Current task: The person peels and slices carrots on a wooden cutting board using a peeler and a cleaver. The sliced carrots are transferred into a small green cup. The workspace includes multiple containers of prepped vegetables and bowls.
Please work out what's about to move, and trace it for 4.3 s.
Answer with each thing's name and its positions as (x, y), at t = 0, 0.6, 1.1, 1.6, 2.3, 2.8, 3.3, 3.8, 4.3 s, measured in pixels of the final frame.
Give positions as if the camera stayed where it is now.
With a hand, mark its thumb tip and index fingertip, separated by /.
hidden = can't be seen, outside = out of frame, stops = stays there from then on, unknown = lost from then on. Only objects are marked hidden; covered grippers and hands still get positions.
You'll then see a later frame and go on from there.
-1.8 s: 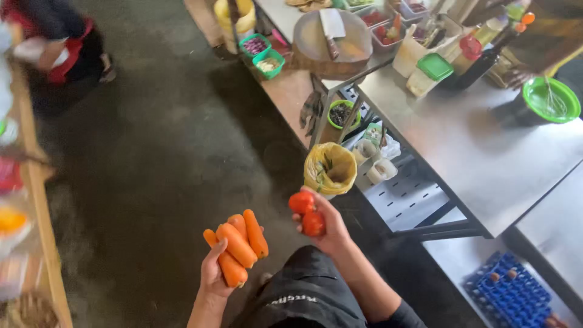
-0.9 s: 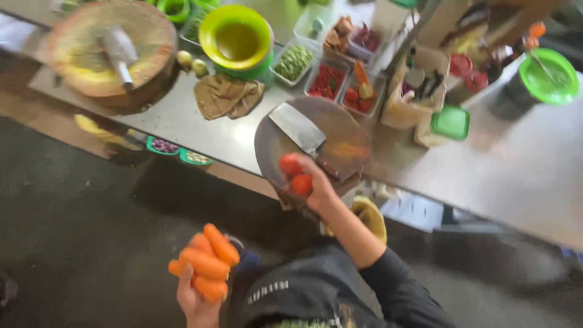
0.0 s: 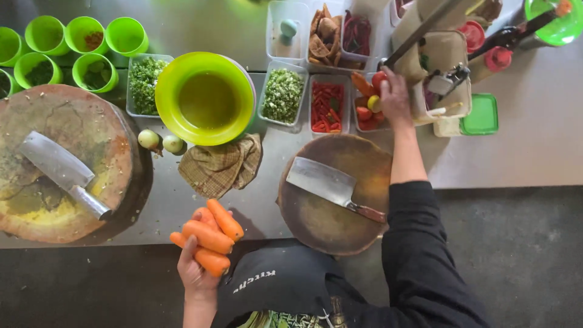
pair of red tomatoes: (382, 87) (386, 106) stops
bunch of carrots: (209, 237) (202, 205) (168, 219) (192, 210) (203, 199) (202, 195) (197, 191) (194, 187) (190, 183)
slender carrot: (363, 85) (385, 74) (240, 192) (172, 203) (172, 203) (169, 204) (173, 188) (159, 189) (159, 189)
short thick carrot: hidden hidden hidden hidden (220, 199) (228, 188) (216, 184) (218, 178) (214, 177)
left hand: (193, 237)/(203, 213) (187, 205)/(199, 182) (162, 214)/(177, 194) (201, 199)/(206, 183) (199, 232)/(196, 209) (195, 230)/(193, 211) (197, 215)/(193, 194) (177, 221)/(177, 210) (216, 206)/(221, 195)
right hand: (380, 83)/(383, 67) (380, 75)/(395, 68) (230, 186)/(241, 188) (221, 199)/(220, 190) (232, 210)/(242, 181) (233, 197)/(249, 185) (217, 213)/(218, 192) (223, 193)/(225, 187) (324, 158)/(322, 155)

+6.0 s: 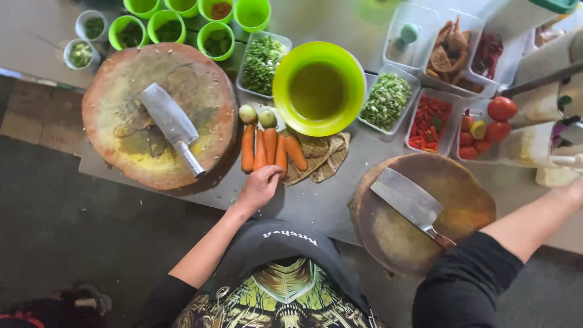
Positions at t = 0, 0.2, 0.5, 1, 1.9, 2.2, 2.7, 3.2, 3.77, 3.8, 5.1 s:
slender carrot: (248, 148) (248, 148) (252, 141) (169, 147) (122, 128) (117, 129) (156, 142) (127, 115) (118, 121) stops
pale yellow peeler: hidden hidden (435, 159) (253, 183) (150, 117) (125, 108) (148, 119) (134, 111) (139, 113) (136, 107) (140, 160)
left hand: (276, 174)/(281, 169) (260, 156)/(261, 152) (257, 159)/(247, 149) (186, 154)/(173, 145) (135, 109)/(160, 113) (131, 110)/(156, 108) (161, 119)/(182, 116) (131, 90)/(155, 100) (124, 95)/(151, 98) (125, 97)/(149, 97) (126, 96)/(151, 102)

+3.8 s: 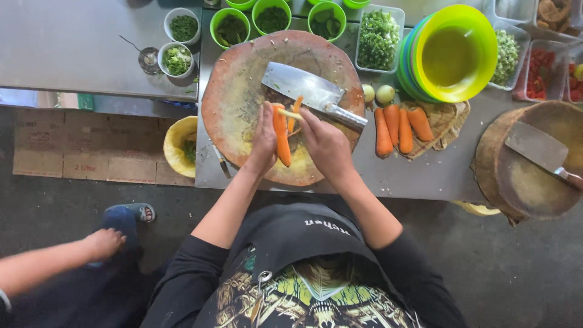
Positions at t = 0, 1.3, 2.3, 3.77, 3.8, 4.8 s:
slender carrot: (281, 134) (265, 132) (263, 128) (272, 133) (268, 129) (265, 134)
pale yellow peeler: (291, 115) (291, 171) (291, 169) (285, 138) (287, 152) (272, 124)
left hand: (261, 107)/(273, 104) (246, 107)/(264, 110) (242, 104)/(263, 108) (249, 107)/(266, 106) (244, 105)/(263, 108) (241, 108)/(261, 107)
right hand: (301, 130)/(300, 116) (304, 169)/(301, 157) (303, 165)/(300, 153) (297, 149)/(295, 136) (298, 161)/(295, 149) (285, 138)/(284, 122)

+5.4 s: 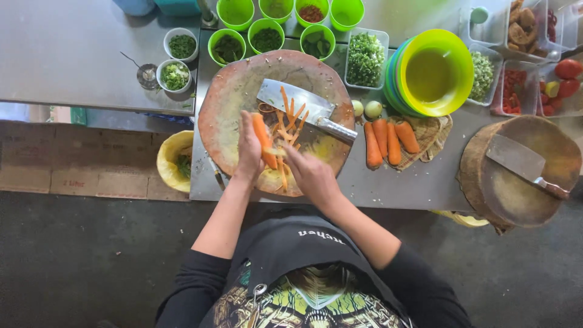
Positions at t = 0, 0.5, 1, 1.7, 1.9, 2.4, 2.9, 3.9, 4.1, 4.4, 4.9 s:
slender carrot: (264, 140) (276, 169) (330, 167) (354, 152) (360, 148) stops
short thick carrot: (407, 137) (407, 137) (407, 137) (369, 150) (325, 151) (274, 138) (284, 144) (287, 141) (276, 137) (284, 138) (288, 140)
pale yellow peeler: (277, 151) (305, 148) (412, 144) (396, 150) (373, 143) (292, 138) (287, 125) (295, 120) (294, 162) (294, 120) (296, 119)
left hand: (238, 116)/(252, 117) (295, 158)/(299, 146) (337, 160)/(335, 130) (360, 141)/(364, 133) (308, 134)/(328, 133) (255, 125)/(267, 122) (273, 127)/(283, 124) (270, 123)/(282, 120) (260, 120)/(273, 119) (268, 118)/(282, 118) (274, 118)/(287, 120)
right hand: (290, 159)/(289, 143) (318, 159)/(311, 165) (395, 154)/(400, 152) (386, 166)/(385, 163) (379, 157)/(376, 141) (306, 153)/(302, 136) (302, 140)/(301, 122) (309, 136)/(307, 120) (310, 165)/(306, 153) (308, 136)/(306, 120) (310, 134)/(308, 120)

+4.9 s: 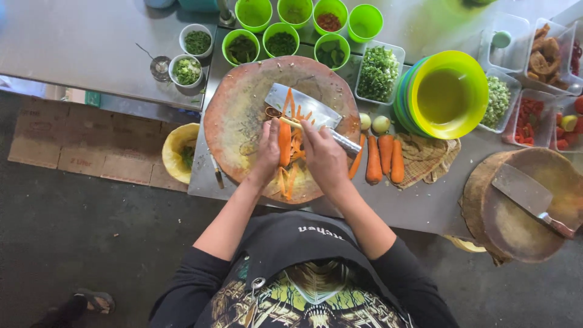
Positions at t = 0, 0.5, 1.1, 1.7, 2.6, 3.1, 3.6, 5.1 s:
short thick carrot: (284, 143) (281, 139) (282, 141) (272, 135) (274, 134) (273, 137) (268, 137) (377, 164)
pale yellow peeler: (291, 123) (287, 121) (292, 135) (289, 166) (292, 162) (291, 167) (288, 172) (420, 149)
left hand: (271, 120)/(284, 122) (265, 118)/(281, 122) (270, 116)/(283, 119) (257, 115)/(273, 121) (258, 114)/(276, 121) (256, 116)/(273, 121) (249, 117)/(266, 120) (356, 176)/(371, 156)
right hand: (304, 140)/(304, 125) (302, 140)/(301, 124) (305, 147)/(305, 132) (303, 171)/(301, 158) (306, 168)/(303, 153) (303, 172)/(301, 157) (300, 176)/(296, 160) (411, 159)/(413, 150)

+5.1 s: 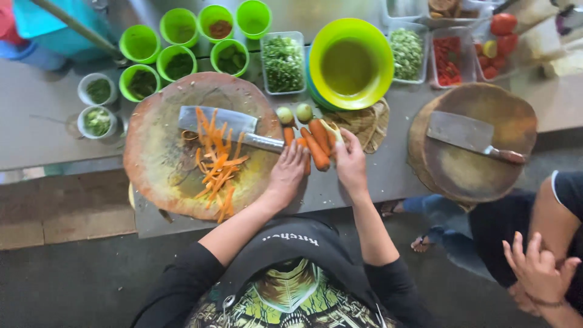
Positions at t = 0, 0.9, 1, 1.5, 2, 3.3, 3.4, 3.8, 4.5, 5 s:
pale yellow peeler: (334, 132) (329, 121) (347, 132) (356, 136) stops
steel-handled cleaver: (222, 124) (222, 124) (222, 124) (230, 131) (267, 131) (212, 192) (182, 193) (197, 145) (200, 140) (200, 140)
pile of carrot peels: (218, 164) (222, 161) (225, 163) (222, 166) (226, 159) (181, 173) (140, 181) (142, 194) hidden hidden
left hand: (295, 173)/(302, 149) (230, 192)/(206, 167) (226, 185)/(203, 161) (220, 180)/(205, 155) (223, 178)/(214, 156) (187, 180)/(172, 169) (148, 184)/(132, 178) (111, 178)/(91, 180) (289, 175)/(289, 169) (299, 172)/(303, 160)
right hand: (335, 142)/(337, 132) (329, 130)/(337, 123) (345, 140)/(357, 132) (260, 158)/(260, 140) (295, 167)/(292, 151) (202, 222)/(208, 220) (177, 230)/(185, 220) (204, 198)/(198, 176) (324, 168)/(335, 157) (342, 157)/(351, 143)

